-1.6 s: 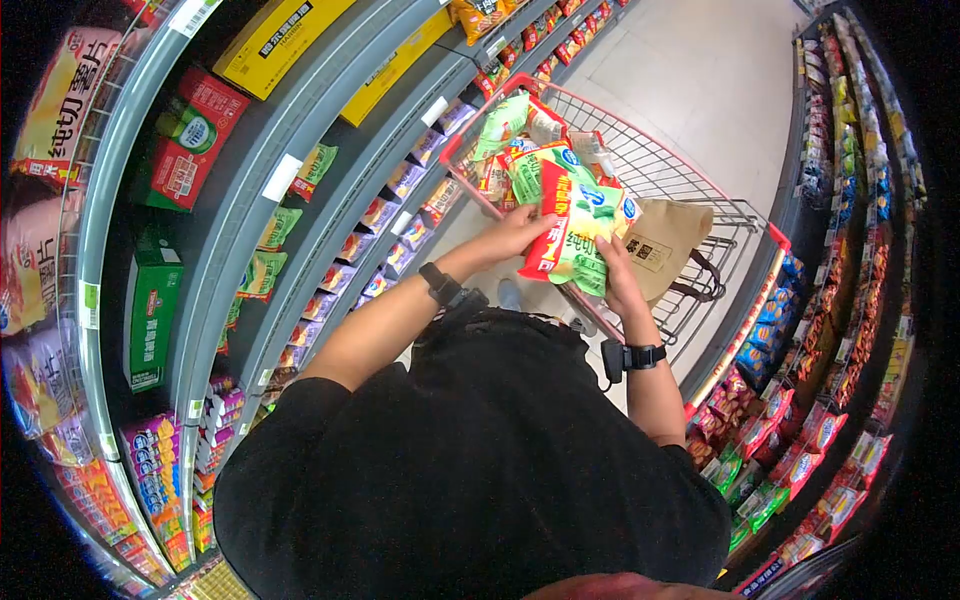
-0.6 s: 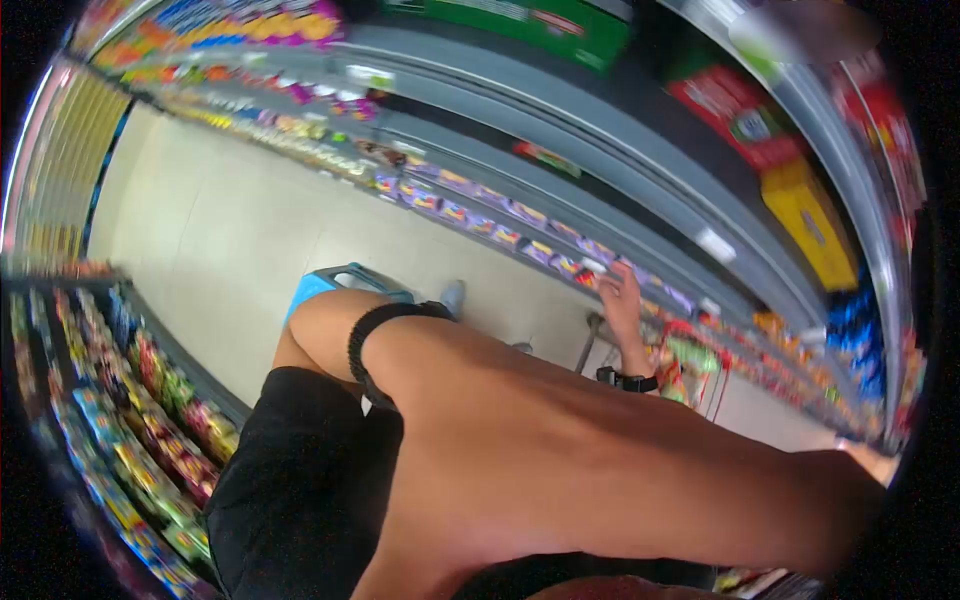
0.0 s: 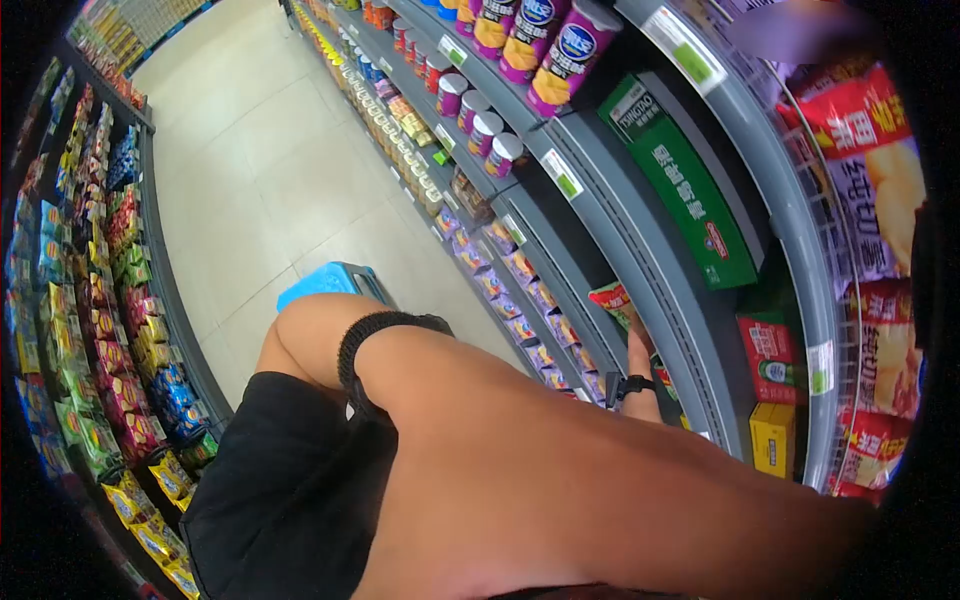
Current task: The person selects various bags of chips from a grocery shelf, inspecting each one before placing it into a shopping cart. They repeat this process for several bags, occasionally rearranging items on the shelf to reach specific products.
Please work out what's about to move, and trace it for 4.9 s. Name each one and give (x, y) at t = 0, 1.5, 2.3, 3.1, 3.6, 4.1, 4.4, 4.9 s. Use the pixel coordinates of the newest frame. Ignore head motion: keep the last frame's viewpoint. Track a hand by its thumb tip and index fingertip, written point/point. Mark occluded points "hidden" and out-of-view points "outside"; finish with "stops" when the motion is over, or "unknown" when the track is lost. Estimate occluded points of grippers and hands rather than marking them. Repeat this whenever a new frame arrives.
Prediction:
green chip bag with red stripe: (612, 303) (618, 316) (586, 448) (635, 486) (602, 451) (597, 500) (597, 550) (563, 577)
left hand: outside/(815, 536) (547, 300)/(590, 310) (573, 489)/(621, 443) (637, 491)/(659, 462) (623, 452)/(623, 444) (625, 506)/(615, 505) (597, 556)/(615, 535) (575, 591)/(572, 584)
right hand: (632, 314)/(648, 310) (607, 324)/(625, 304) (586, 474)/(606, 438) (648, 503)/(656, 496) (616, 490)/(618, 473) (612, 534)/(604, 515) (595, 568)/(600, 561) outside/(562, 588)

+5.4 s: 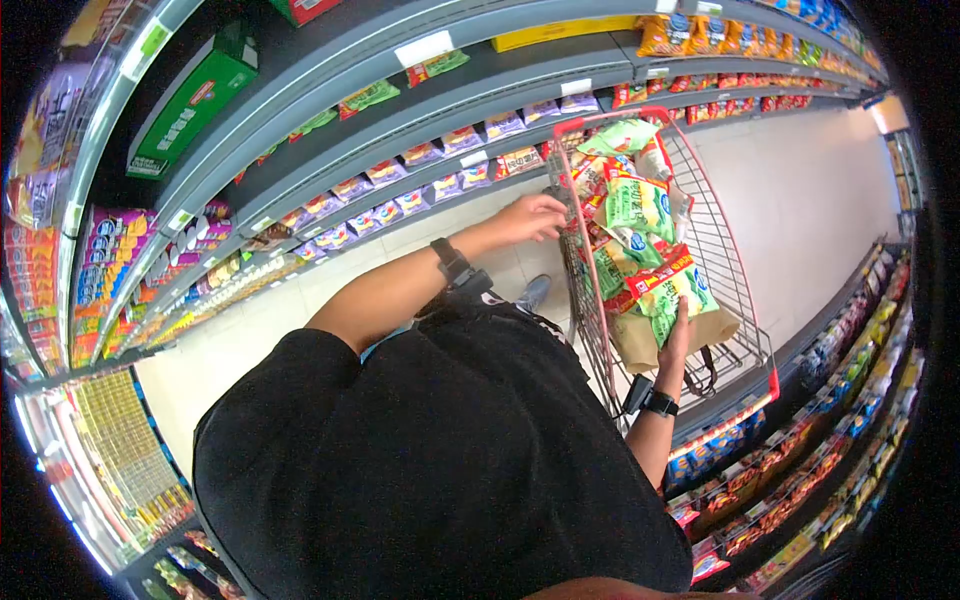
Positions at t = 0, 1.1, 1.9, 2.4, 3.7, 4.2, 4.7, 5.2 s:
green chip bag with red stripe: hidden hidden (477, 190) (586, 236) (601, 236) (598, 234) (716, 263) (692, 258)
left hand: (561, 216)/(566, 212) (325, 107)/(321, 106) (428, 151)/(428, 146) (623, 236)/(617, 206) (659, 227)/(658, 236) (606, 189)/(609, 192) (409, 64)/(398, 65) (413, 67)/(403, 66)
right hand: (684, 299)/(685, 293) (575, 220)/(582, 213) (489, 220)/(515, 161) (649, 257)/(640, 236) (679, 271)/(659, 257) (657, 244)/(649, 233) (714, 250)/(744, 239) (671, 222)/(678, 214)

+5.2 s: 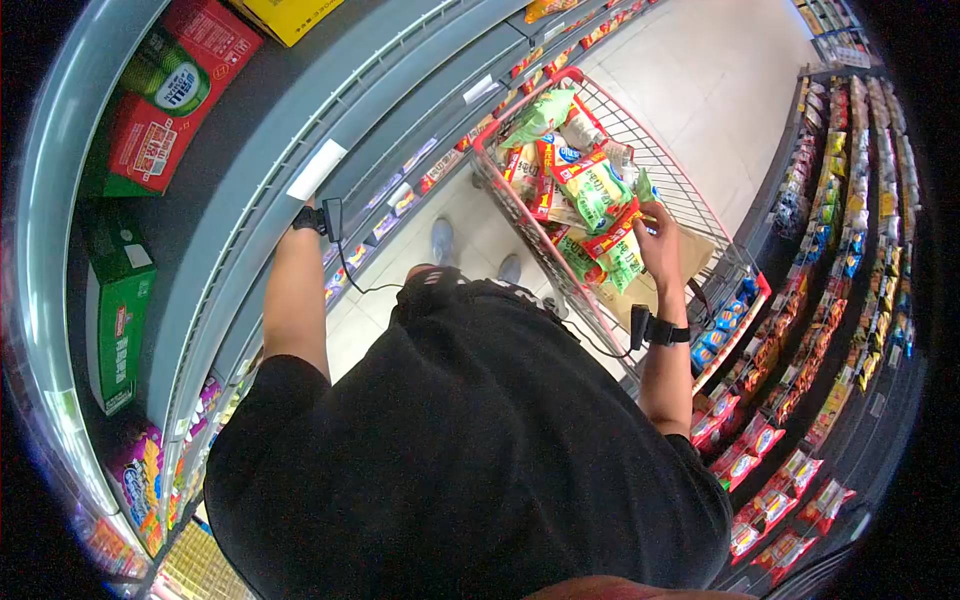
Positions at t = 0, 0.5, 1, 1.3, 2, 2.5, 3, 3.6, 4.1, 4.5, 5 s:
green chip bag with red stripe: hidden (361, 144) (566, 239) (610, 247) (634, 257) (635, 243) (621, 250) (630, 244) stops
left hand: (301, 155)/(289, 156) (332, 172)/(321, 166) (569, 264)/(551, 225) (624, 273)/(614, 239) (675, 268)/(662, 247) (658, 268)/(642, 224) (656, 271)/(648, 258) (542, 250)/(538, 242) (461, 327)/(456, 322) (436, 363)/(433, 359) (407, 381)/(407, 374)
right hand: (636, 219)/(639, 205) (595, 229)/(595, 214) (593, 300)/(607, 234) (640, 271)/(639, 250) (689, 296)/(672, 275) (669, 283)/(673, 262) (663, 294)/(651, 270) (682, 295)/(678, 282) (595, 249)/(582, 243) (550, 227)/(548, 215) (557, 224)/(553, 216)

